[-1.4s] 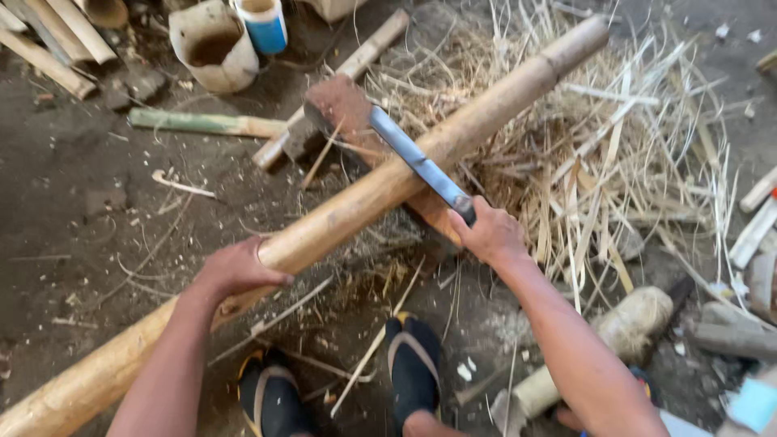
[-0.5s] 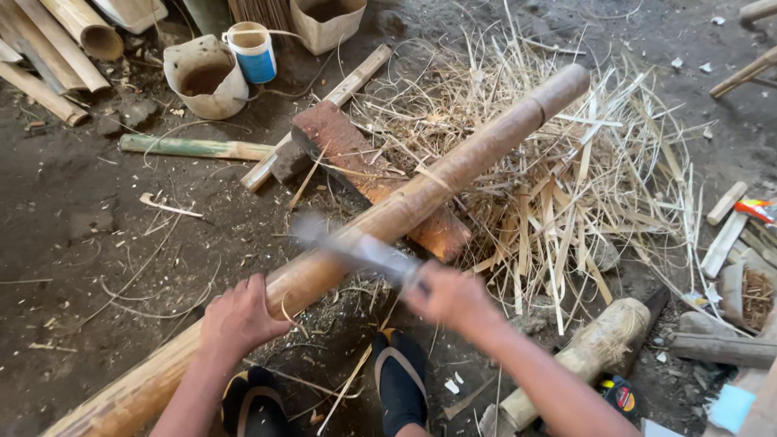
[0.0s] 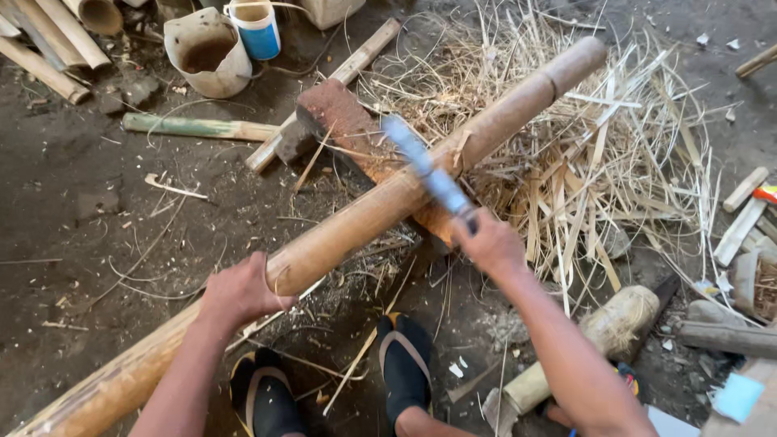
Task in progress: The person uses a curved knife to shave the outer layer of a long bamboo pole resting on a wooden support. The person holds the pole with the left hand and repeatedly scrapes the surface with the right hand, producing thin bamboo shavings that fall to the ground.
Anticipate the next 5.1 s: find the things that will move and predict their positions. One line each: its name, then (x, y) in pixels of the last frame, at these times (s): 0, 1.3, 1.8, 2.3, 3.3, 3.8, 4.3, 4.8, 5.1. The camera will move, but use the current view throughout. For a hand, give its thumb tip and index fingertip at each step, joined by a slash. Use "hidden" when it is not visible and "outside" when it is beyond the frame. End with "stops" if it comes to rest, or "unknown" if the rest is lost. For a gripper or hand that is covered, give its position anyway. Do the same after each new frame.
long bamboo pole: (342, 231) (330, 247) (268, 246) (264, 272) (276, 275) (286, 277) (281, 280) (275, 272) (273, 274)
curved steel knife: (430, 174) (363, 234) (418, 163) (427, 185) (400, 200) (461, 169) (511, 151) (393, 202) (438, 176)
left hand: (294, 310)/(261, 281) (281, 315)/(252, 281) (315, 255)/(292, 225) (283, 297)/(252, 250) (307, 304)/(274, 264) (308, 303)/(276, 267) (307, 307)/(272, 275) (308, 295)/(274, 267) (308, 295)/(274, 266)
right hand: (451, 226)/(471, 236) (405, 267)/(430, 261) (433, 215)/(454, 218) (443, 236)/(463, 237) (421, 252)/(446, 259) (464, 222)/(486, 230) (503, 196)/(514, 217) (412, 256)/(431, 265) (440, 236)/(459, 244)

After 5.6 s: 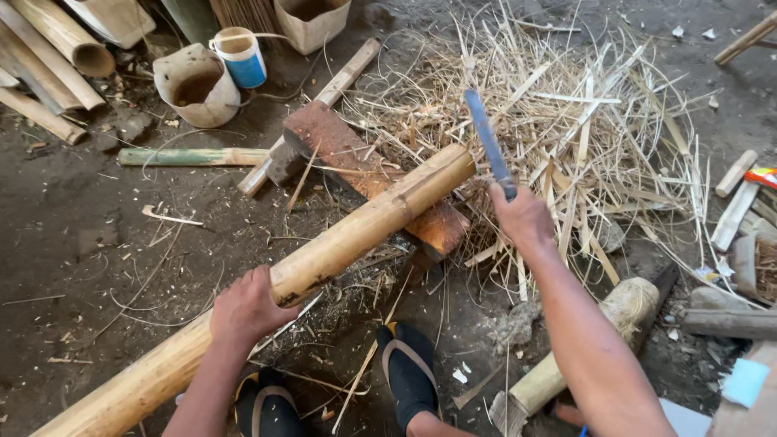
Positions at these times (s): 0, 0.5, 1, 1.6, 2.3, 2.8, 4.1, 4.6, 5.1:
long bamboo pole: (270, 286) (282, 297) (277, 306) (280, 306) (277, 294) (274, 288) (274, 301) (264, 293) (266, 290)
curved steel knife: (490, 146) (361, 236) (355, 264) (350, 283) (420, 191) (417, 191) (394, 215) (384, 210) (337, 263)
left hand: (295, 313)/(262, 282) (306, 332)/(273, 291) (304, 327)/(270, 295) (300, 327)/(271, 296) (294, 317)/(268, 294) (290, 314)/(270, 295) (303, 329)/(266, 289) (293, 318)/(261, 289) (293, 310)/(262, 289)
right hand: (487, 194)/(497, 217) (389, 297)/(412, 289) (394, 299)/(418, 297) (406, 300)/(425, 294) (441, 242)/(458, 250) (444, 242)/(464, 252) (415, 274)/(436, 273) (411, 259)/(431, 276) (387, 280)/(415, 274)

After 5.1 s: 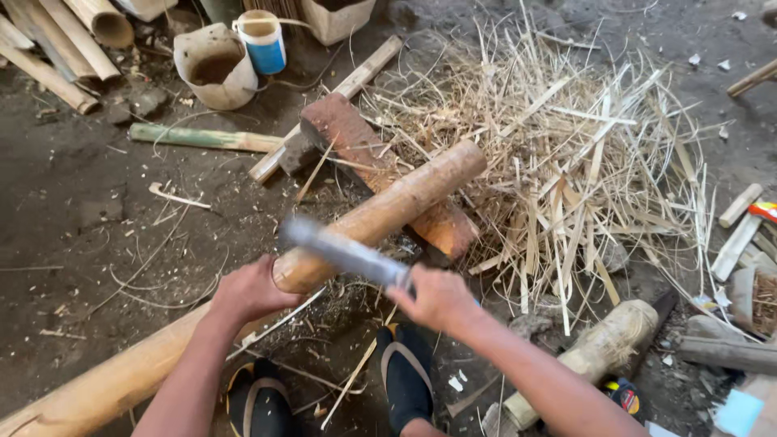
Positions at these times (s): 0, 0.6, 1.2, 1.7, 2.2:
long bamboo pole: (279, 277) (277, 267) (277, 277) (289, 287) (293, 295)
curved steel knife: (352, 255) (427, 171) (486, 172) (412, 206) (472, 175)
left hand: (305, 299)/(274, 275) (296, 295)/(274, 264) (302, 303)/(279, 275) (312, 319)/(282, 284) (316, 314)/(284, 283)
right hand: (402, 276)/(429, 271) (432, 235)/(450, 251) (498, 215)/(512, 239) (439, 251)/(461, 263) (478, 219)/(491, 244)

